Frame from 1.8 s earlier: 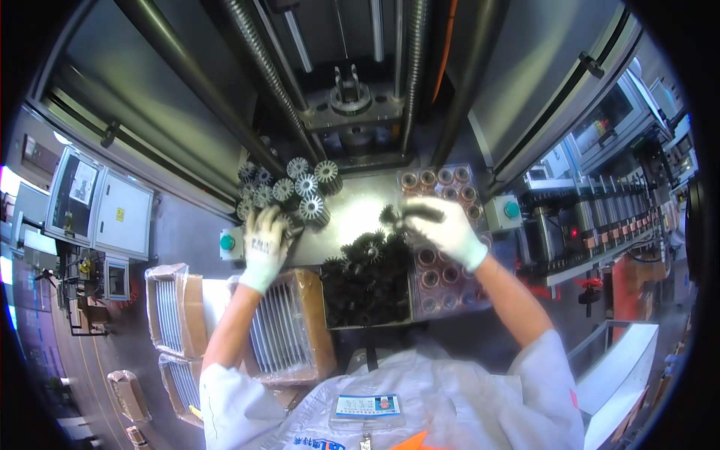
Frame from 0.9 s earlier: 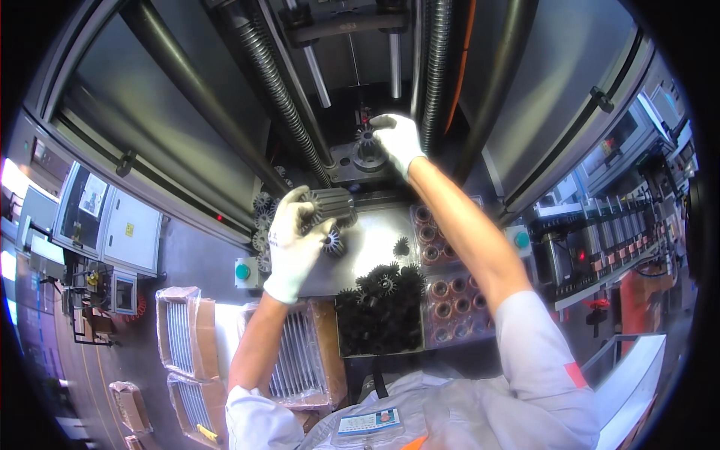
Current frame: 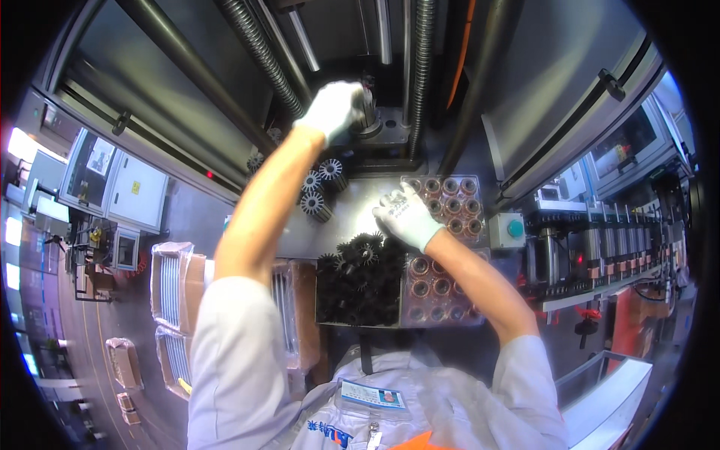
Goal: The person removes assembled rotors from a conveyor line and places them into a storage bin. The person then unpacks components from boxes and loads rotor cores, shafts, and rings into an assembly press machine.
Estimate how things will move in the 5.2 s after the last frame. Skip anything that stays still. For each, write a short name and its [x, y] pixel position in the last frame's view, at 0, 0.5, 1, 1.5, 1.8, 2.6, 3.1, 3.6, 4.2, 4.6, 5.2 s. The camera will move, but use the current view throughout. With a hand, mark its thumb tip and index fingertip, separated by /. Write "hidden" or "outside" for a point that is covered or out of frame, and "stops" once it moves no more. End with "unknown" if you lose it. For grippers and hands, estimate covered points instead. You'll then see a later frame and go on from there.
black toothed plastic end ring: [382, 222] [374, 220] [360, 202] [354, 99] [349, 100] [354, 100] [354, 100] hidden hidden hidden hidden
steel rotor shaft: hidden hidden hidden [277, 316] [249, 232] [327, 13] [335, 39] hidden hidden hidden hidden
left hand: [363, 114]/[361, 99] [269, 279]/[266, 271] [298, 283]/[287, 274] [288, 329]/[289, 323] [272, 251]/[268, 238] [346, 6]/[338, 30] [308, 227]/[297, 197] [324, 427]/[306, 417] outside outside outside
right hand: [384, 218]/[383, 218] [393, 215]/[384, 202] [376, 196]/[370, 180] [366, 93]/[358, 88] [378, 113]/[358, 96] [510, 268]/[508, 254] [516, 223]/[510, 212] [487, 210]/[473, 194] outside [252, 444]/[251, 441] [280, 444]/[279, 439]

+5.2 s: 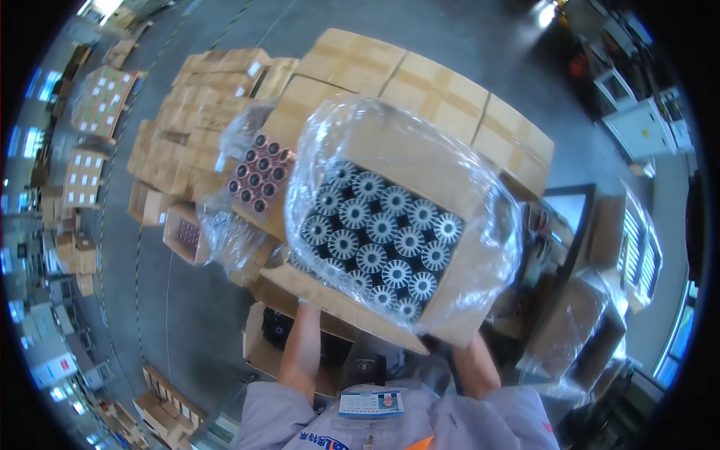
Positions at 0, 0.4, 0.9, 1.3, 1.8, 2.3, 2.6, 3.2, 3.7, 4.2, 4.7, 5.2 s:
plastic-lined cardboard box of rotor cores: [382, 231] [383, 232] [382, 232] [379, 244] [373, 250] [375, 258] [368, 262] [368, 256] [396, 262] hidden hidden hidden
copper commutator ring: hidden hidden hidden hidden hidden hidden hidden hidden hidden hidden outside [579, 439]
left hand: [297, 254]/[315, 241] [252, 218]/[228, 190] [290, 250]/[293, 243] [272, 271]/[281, 256] [278, 261]/[266, 252] [310, 243]/[286, 209] [316, 296]/[284, 235] [290, 281]/[287, 235] [282, 261]/[251, 228] outside outside [579, 437]/[578, 434]
right hand: [480, 278]/[475, 266] [545, 268]/[547, 252] [424, 324]/[454, 276] [420, 347]/[422, 324] [451, 313]/[455, 314] [462, 265]/[486, 251] [451, 265]/[464, 257] [430, 306]/[458, 256] [444, 290]/[467, 264] outside outside [590, 437]/[587, 448]

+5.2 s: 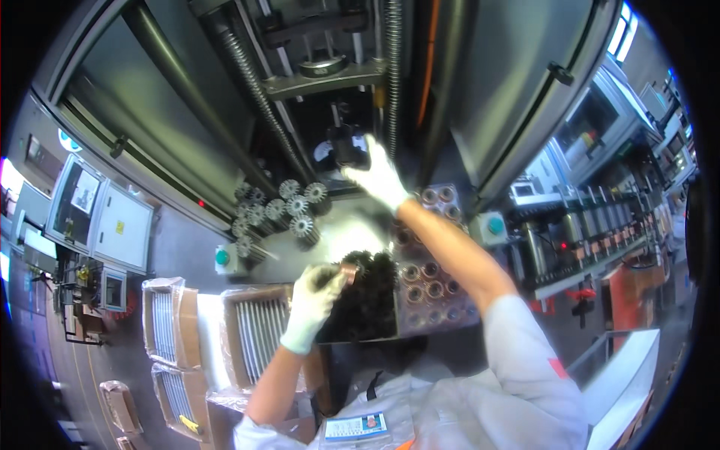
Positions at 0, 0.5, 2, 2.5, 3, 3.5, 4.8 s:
slotted steel rotor core: [347, 148] [352, 164] hidden hidden hidden hidden hidden
steel rotor shaft: [336, 116] [328, 136] hidden hidden hidden hidden hidden
copper commutator ring: [348, 273] [323, 194] [339, 160] hidden hidden hidden hidden
black toothed plastic end ring: hidden hidden [358, 253] [375, 236] [335, 123] [337, 131] hidden
slotted steel rotor core: [304, 231] [304, 231] [304, 231] [300, 229] [282, 234] [308, 169] [340, 137]
left hand: [345, 276]/[343, 279] [324, 199]/[319, 196] [225, 265]/[221, 252] [299, 243]/[300, 226] [282, 252]/[268, 242] [308, 181]/[294, 172] [271, 281]/[268, 273]
right hand: [348, 172]/[372, 133] [347, 187]/[360, 173] [366, 254]/[358, 250] [387, 231]/[381, 224] [350, 123]/[342, 112] [352, 131]/[352, 118] [373, 222]/[368, 214]

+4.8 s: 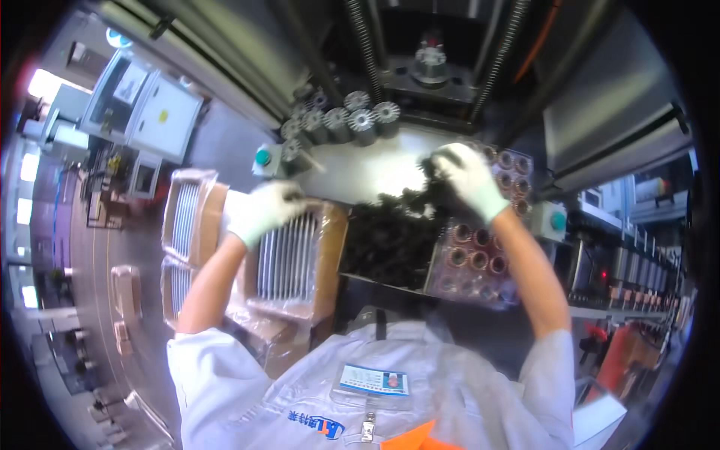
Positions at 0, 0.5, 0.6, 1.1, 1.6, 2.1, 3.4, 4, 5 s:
black toothed plastic end ring: [432, 165] [403, 138] [413, 103] [408, 55] [412, 57] [415, 51] hidden hidden hidden
steel rotor shaft: hidden hidden hidden [294, 266] [343, 95] outside hidden hidden hidden
copper commutator ring: hidden hidden hidden hidden hidden hidden [445, 232] [547, 318] [634, 291]
red air blow gun with coiled hose: hidden hidden hidden hidden hidden hidden [593, 315] [622, 333] [654, 334]
left hand: [300, 202]/[299, 191] [309, 236]/[301, 223] [306, 237]/[300, 223] [300, 285]/[302, 278] [362, 121]/[361, 111] outside [448, 236]/[446, 230] [548, 323]/[545, 315] [639, 296]/[628, 289]
right hand: [428, 165]/[424, 155] [415, 135]/[410, 121] [420, 106]/[416, 93] [421, 52]/[411, 43] [428, 73]/[415, 55] [523, 237]/[523, 222] [599, 320]/[618, 310] [619, 331]/[619, 324] [651, 334]/[654, 329]

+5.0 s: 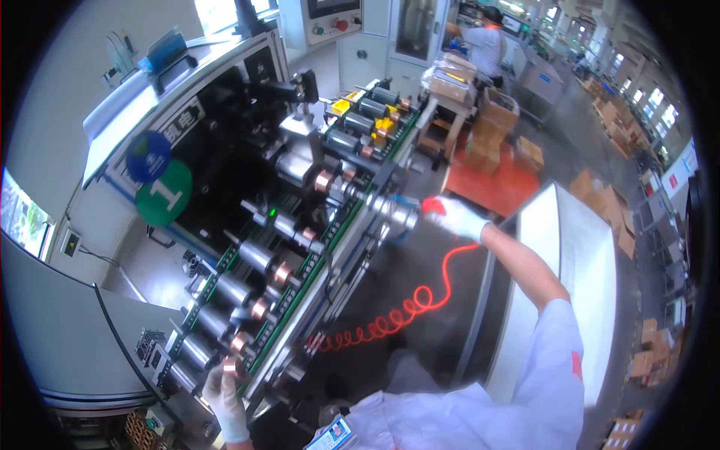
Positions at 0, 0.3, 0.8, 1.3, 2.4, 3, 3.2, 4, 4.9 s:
copper commutator ring: [232, 367] [254, 374] [280, 422] outside outside hidden hidden outside [104, 421]
red air blow gun with coiled hose: [433, 207] [459, 116] [491, 170] [294, 384] hidden hidden hidden hidden hidden
left hand: [226, 375]/[234, 367] [247, 391]/[248, 388] [282, 426]/[282, 417] outside outside outside outside outside [111, 416]/[108, 414]
right hand: [427, 217]/[424, 204] [451, 117]/[454, 124] [488, 174]/[486, 171] [300, 394]/[301, 373] unknown

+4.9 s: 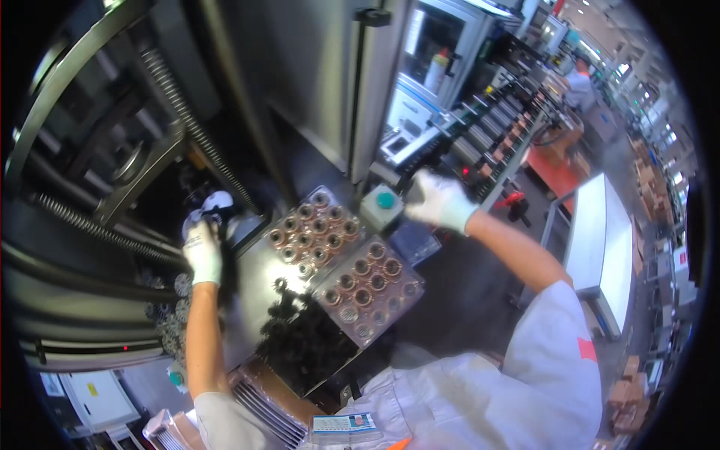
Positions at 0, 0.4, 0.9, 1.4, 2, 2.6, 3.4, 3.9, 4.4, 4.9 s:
slotted steel rotor core: [416, 193] [435, 165] hidden hidden hidden hidden hidden hidden hidden hidden
black toothed plastic end ring: hidden hidden hidden [285, 298] [308, 306] [194, 192] hidden hidden hidden hidden
slotted steel rotor core: [212, 312] [212, 312] [212, 312] [212, 312] [215, 321] [204, 337] [173, 188] [193, 208] stops
black toothed plastic end ring: hidden hidden hidden [284, 279] [284, 279] [284, 279] [276, 276] [290, 286] [259, 286] [197, 211]
left hand: [212, 226]/[207, 222] [206, 223]/[197, 222] [227, 234]/[210, 225] [200, 339]/[181, 326] [226, 329]/[212, 319] [216, 354]/[198, 352] [183, 197]/[167, 188] [206, 213]/[189, 203] [256, 384]/[248, 383] [259, 384]/[254, 380]
right hand: [408, 208]/[419, 184] [430, 172]/[441, 150] [308, 304]/[293, 294] [291, 291]/[288, 289] [316, 299]/[306, 290] [202, 184]/[192, 179] [286, 283]/[282, 283] [305, 278]/[281, 279] [268, 276]/[256, 267] [208, 208]/[199, 198]

